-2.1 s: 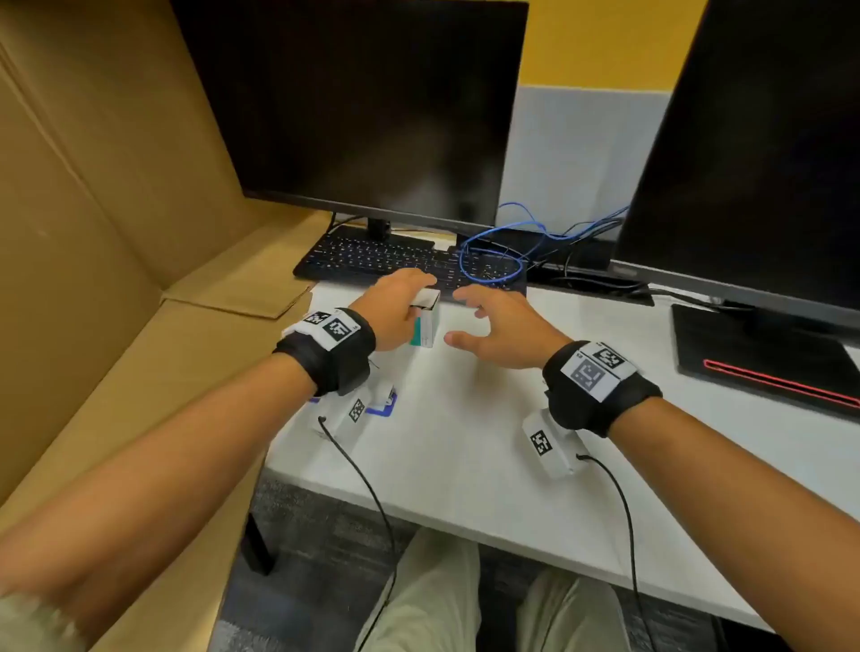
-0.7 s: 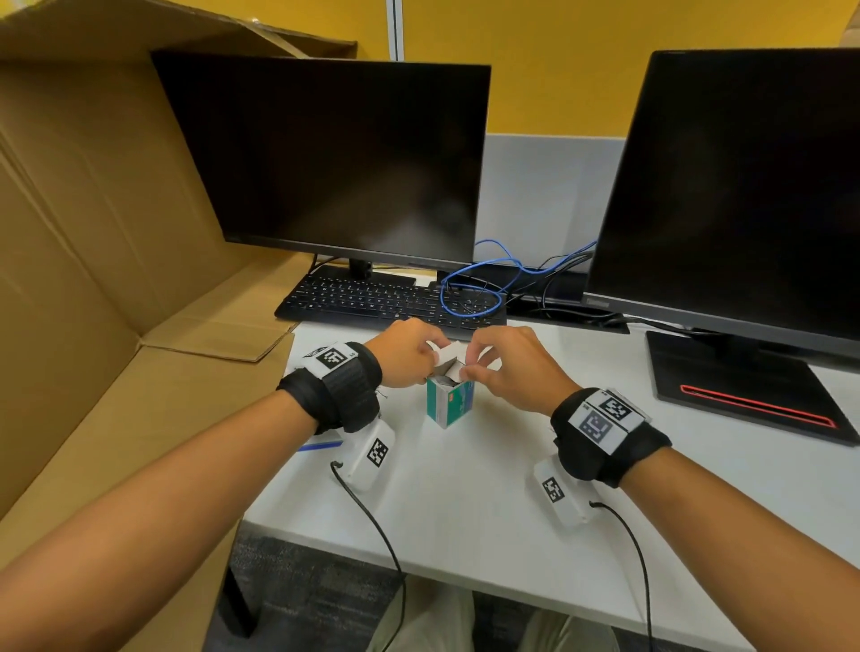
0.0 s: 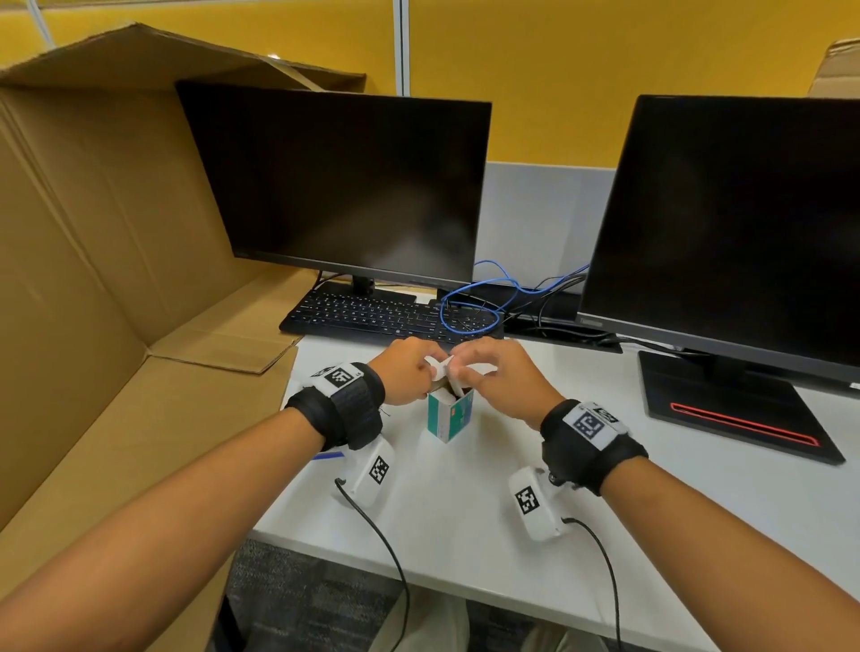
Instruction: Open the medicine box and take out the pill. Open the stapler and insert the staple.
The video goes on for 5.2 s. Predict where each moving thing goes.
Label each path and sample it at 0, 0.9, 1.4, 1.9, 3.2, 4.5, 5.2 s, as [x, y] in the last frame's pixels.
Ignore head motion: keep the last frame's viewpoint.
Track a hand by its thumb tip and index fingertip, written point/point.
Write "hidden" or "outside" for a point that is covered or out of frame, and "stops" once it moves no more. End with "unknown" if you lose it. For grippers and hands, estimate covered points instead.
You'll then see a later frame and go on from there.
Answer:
small green and white box: [450, 410] [454, 410] [458, 407] [439, 368] stops
blue and white stapler: [329, 452] [329, 452] [329, 452] [352, 427] [518, 454] [554, 466] [534, 468]
left hand: [430, 374]/[448, 364] [461, 397]/[455, 391] [444, 399]/[454, 386] [346, 443]/[359, 417] [467, 462]/[462, 444] [468, 459]/[466, 438] [521, 437]/[519, 413]
right hand: [457, 367]/[450, 371] [475, 373]/[463, 374] [459, 408]/[456, 375] [435, 367]/[447, 351] [479, 446]/[481, 419] [617, 493]/[618, 470] [543, 425]/[531, 420]

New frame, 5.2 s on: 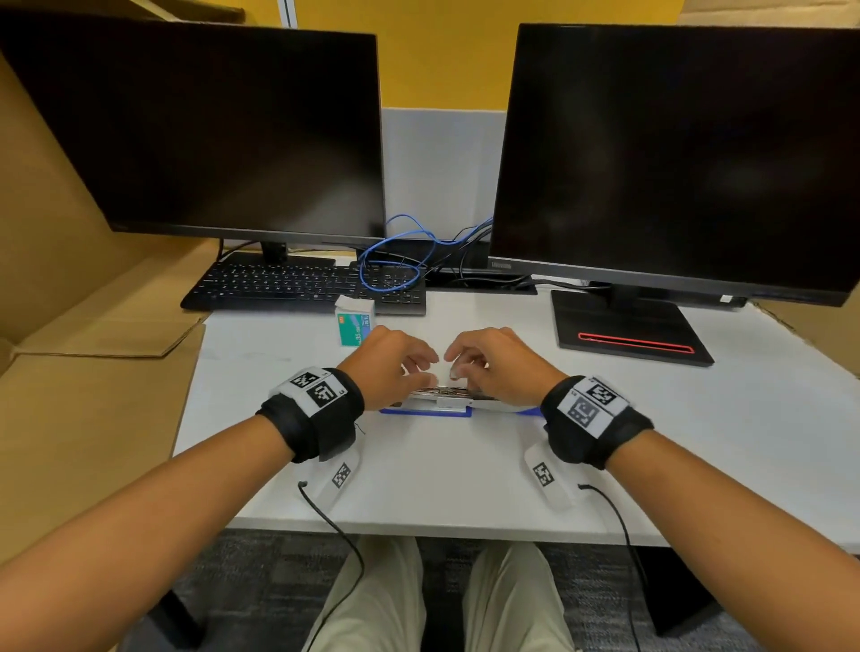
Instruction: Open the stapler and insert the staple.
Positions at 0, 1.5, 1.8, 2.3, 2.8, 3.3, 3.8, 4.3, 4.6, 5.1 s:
blue and white stapler: [443, 402] [428, 406] stops
left hand: [439, 379]/[437, 358] [410, 388]/[414, 383] [410, 387]/[413, 382] [408, 398]/[412, 379] [405, 377]/[412, 378] [411, 393]/[413, 376] [403, 386]/[411, 375] [410, 390]/[416, 373] [420, 389]/[418, 385] [421, 391]/[417, 387]
right hand: [460, 366]/[449, 363] [420, 395]/[424, 390] [422, 396]/[425, 390] [455, 383]/[454, 374] [416, 382]/[412, 384] [432, 396]/[434, 387] stops

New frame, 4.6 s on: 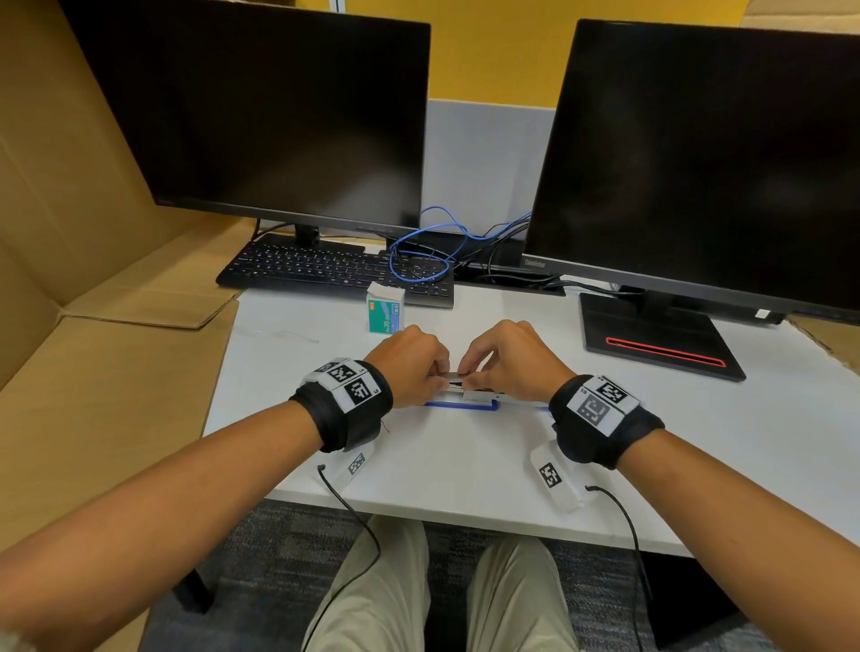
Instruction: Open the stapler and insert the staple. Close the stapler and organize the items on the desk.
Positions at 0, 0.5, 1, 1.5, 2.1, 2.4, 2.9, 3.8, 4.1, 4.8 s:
blue and white stapler: [461, 398] [461, 398] [461, 398] [447, 393] [477, 393] [480, 388] [463, 381] [434, 393] [440, 392] [357, 384]
left hand: [448, 380]/[445, 376] [448, 381]/[444, 377] [426, 387]/[430, 374] [420, 380]/[431, 375] [419, 378]/[428, 378] [420, 379]/[429, 379] [421, 380]/[430, 380] [434, 375]/[420, 378] [448, 381]/[446, 348] [370, 388]/[366, 354]
right hand: [464, 384]/[461, 374] [465, 384]/[463, 377] [457, 387]/[454, 384] [451, 387]/[442, 371] [554, 408]/[552, 393] [555, 380]/[546, 368] [481, 350]/[484, 322] [453, 380]/[422, 372] [443, 367]/[444, 348] [397, 322]/[393, 301]

